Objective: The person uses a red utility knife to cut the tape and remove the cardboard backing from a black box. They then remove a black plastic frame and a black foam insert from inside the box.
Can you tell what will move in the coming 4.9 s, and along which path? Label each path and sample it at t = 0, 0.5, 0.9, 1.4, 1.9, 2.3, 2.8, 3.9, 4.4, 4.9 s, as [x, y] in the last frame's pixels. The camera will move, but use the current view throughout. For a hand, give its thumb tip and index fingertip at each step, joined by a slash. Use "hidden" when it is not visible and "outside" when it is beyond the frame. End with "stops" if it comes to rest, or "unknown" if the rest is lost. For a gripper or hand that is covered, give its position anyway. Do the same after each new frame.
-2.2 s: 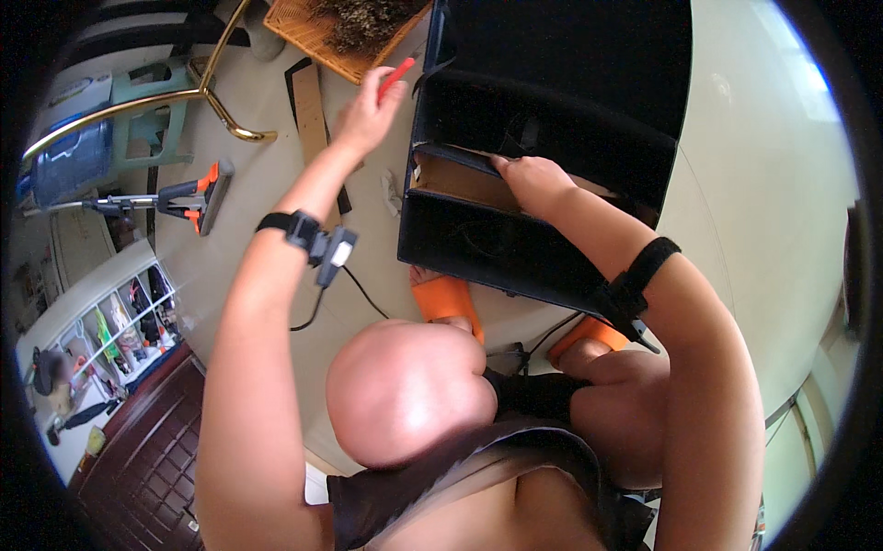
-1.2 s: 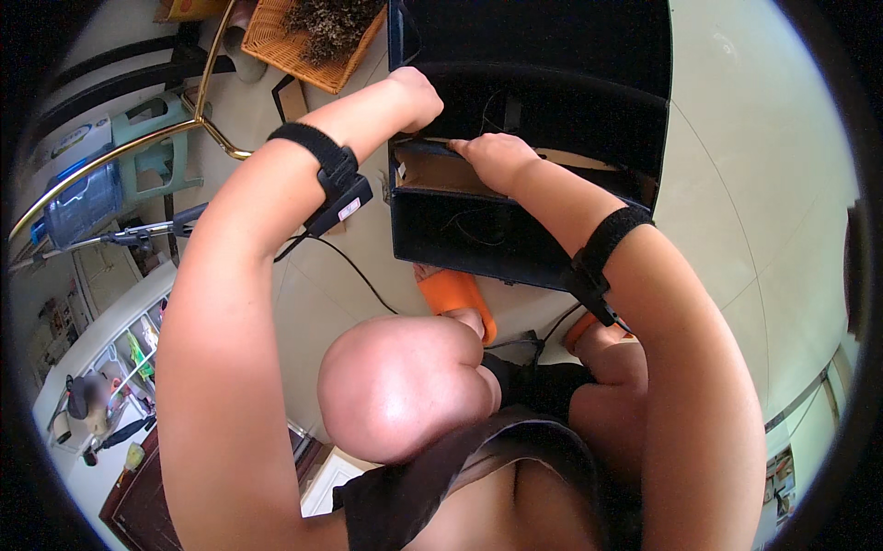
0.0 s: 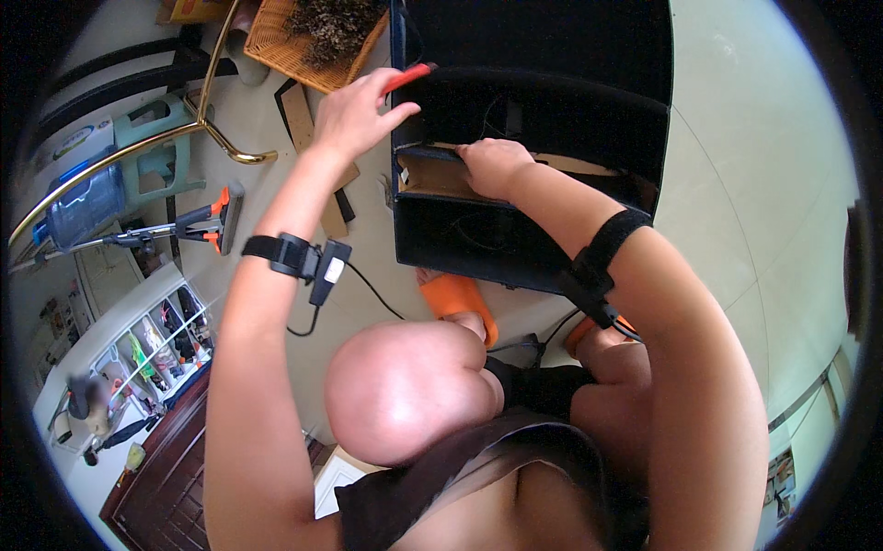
red utility knife: [408, 77] [395, 94] [393, 97] [393, 146] [313, 141] [294, 216] [338, 153] [391, 134] stops
brown cardboard divider with black edge: [459, 169] [441, 171] [437, 173] [253, 178] [270, 161] [300, 187] stops
black box: [534, 141] [534, 141] [528, 131] [525, 132] [460, 145] [460, 145] [460, 145] [460, 145] [458, 144] [458, 155]
left hand: [416, 114]/[398, 88] [414, 111]/[397, 107] [420, 111]/[409, 98] [406, 103]/[408, 98] [331, 143]/[345, 135] [306, 211]/[308, 212] [348, 155]/[341, 142] [384, 146]/[397, 146] [387, 148]/[396, 149] [383, 146]/[390, 143]
right hand: [477, 171]/[466, 160] [474, 167]/[471, 167] [475, 170]/[460, 158] [394, 132]/[381, 114] [313, 13]/[325, 20] [468, 147]/[481, 134] [619, 128]/[621, 106] [414, 160]/[413, 146] [403, 159]/[420, 142] [456, 182]/[470, 157]

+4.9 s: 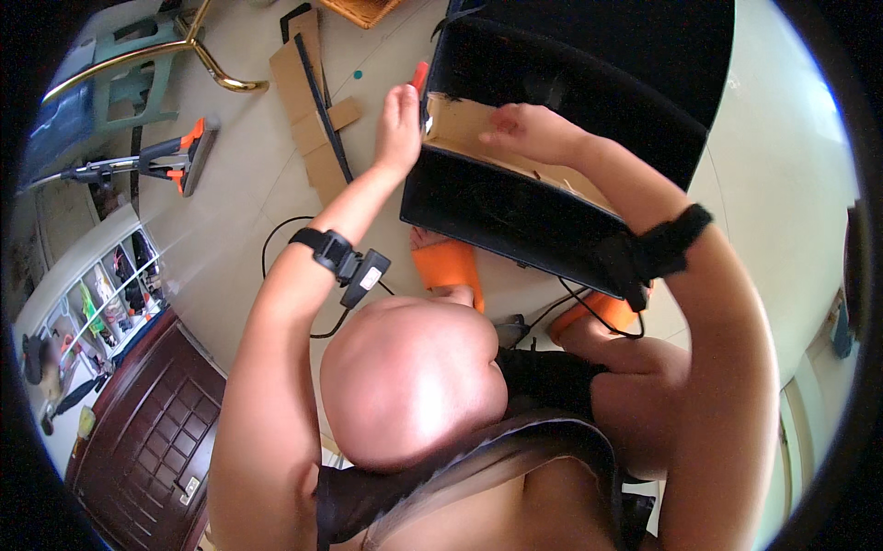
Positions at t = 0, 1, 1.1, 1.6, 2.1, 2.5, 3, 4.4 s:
red utility knife: [418, 77] [410, 137] [412, 139] [411, 134] [409, 133] [426, 123] [516, 168] [559, 120]
black-lined cardboard divider: [520, 182] [528, 178] [525, 177] [539, 170] [540, 185] [560, 193] [566, 210] [564, 182]
black box: [563, 117] [577, 118] [574, 117] [582, 117] [579, 122] [582, 130] [584, 129] [576, 130]
left hand: [409, 88]/[412, 87] [432, 154]/[414, 147] [431, 153]/[415, 148] [430, 152]/[413, 156] [429, 151]/[414, 140] [453, 145]/[438, 116] [502, 192]/[501, 167] [553, 143]/[552, 121]
right hand: [483, 145]/[498, 122] [479, 167]/[501, 160] [479, 169]/[498, 163] [480, 161]/[495, 153] [523, 201]/[510, 155] [639, 225]/[629, 195] [619, 243]/[602, 217] [612, 210]/[618, 201]

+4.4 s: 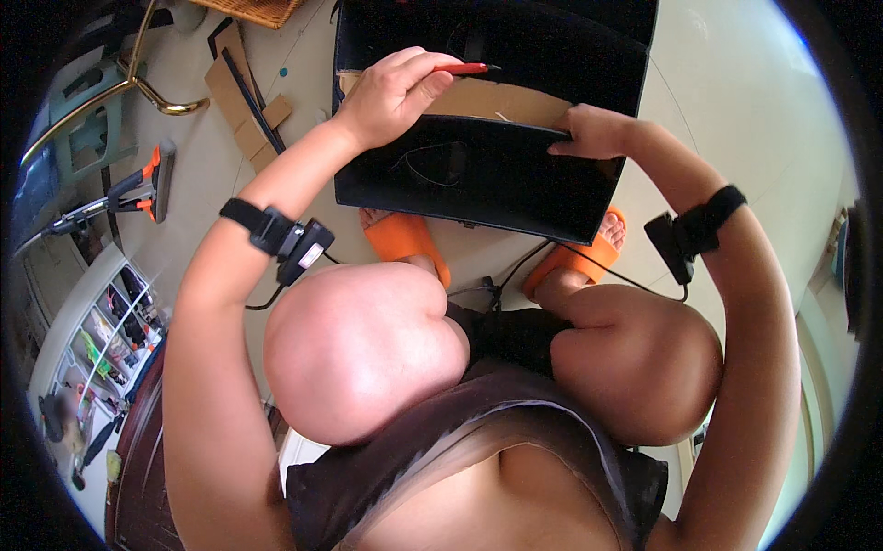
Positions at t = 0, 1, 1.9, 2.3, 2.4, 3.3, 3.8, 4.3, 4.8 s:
red utility knife: [464, 69] [447, 83] [307, 137] [332, 118] [331, 117] [326, 143] [240, 183] [235, 98] [434, 43]
black-lined cardboard divider: [476, 129] [495, 102] [452, 101] [436, 118] [435, 115] [214, 88] [236, 142] [213, 133] [213, 133]
black box: [490, 76] [489, 55] stops
black ribbon strap: [473, 47] [473, 47] [473, 47] [473, 47] [473, 47] [473, 47] [488, 53] [501, 58] [480, 75]
left hand: [458, 93]/[460, 72] [433, 114]/[448, 110] [328, 154]/[316, 156] [354, 140]/[331, 115] [355, 140]/[337, 117] [317, 135]/[306, 118] [251, 184]/[255, 183] [245, 120]/[255, 113] [414, 63]/[417, 57]
right hand: [556, 152]/[564, 143] [553, 109]/[548, 94] [569, 98]/[571, 87] [582, 95]/[588, 87] [601, 91]/[609, 81] outside [447, 47]/[432, 22] [480, 32]/[506, 49] [483, 58]/[488, 65]

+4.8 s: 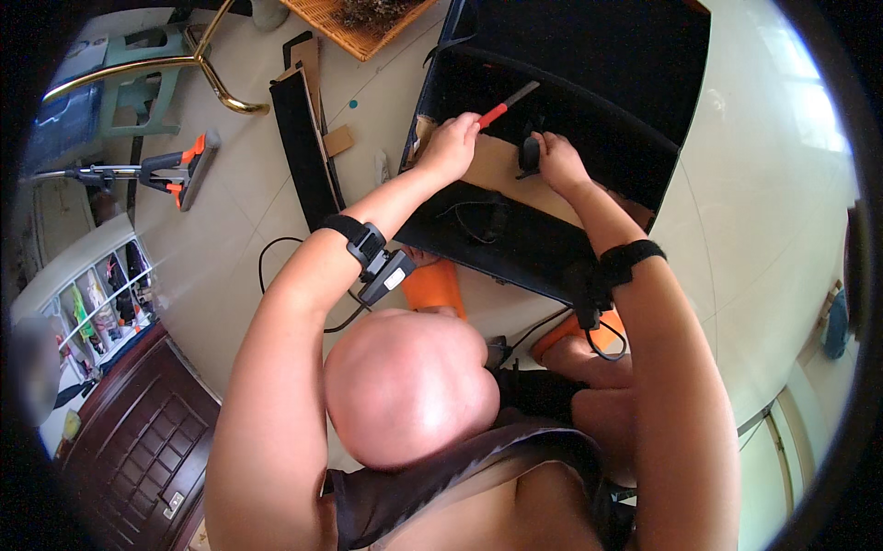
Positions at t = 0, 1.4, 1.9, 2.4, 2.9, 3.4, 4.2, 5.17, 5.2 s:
red utility knife: [497, 112] [508, 124] [511, 125] [513, 124] [511, 124] [508, 119] [519, 124] [502, 130] [501, 131]
black ribbon strap: [530, 149] [545, 147] [544, 150] [540, 150] [545, 152] [546, 152] [548, 154] [531, 166] [531, 167]
left hand: [477, 127]/[479, 120] [492, 141]/[508, 120] [494, 141]/[507, 123] [489, 142]/[506, 120] [480, 142]/[505, 122] [479, 129]/[504, 114] [487, 129]/[514, 117] [478, 140]/[497, 126] [478, 140]/[497, 126]
right hand: [536, 134]/[538, 141] [549, 133]/[538, 141] [550, 141]/[544, 140] [547, 137]/[550, 130] [548, 135]/[550, 135] [548, 134]/[553, 140] [552, 141]/[557, 145] [540, 156]/[533, 139] [540, 156]/[534, 139]

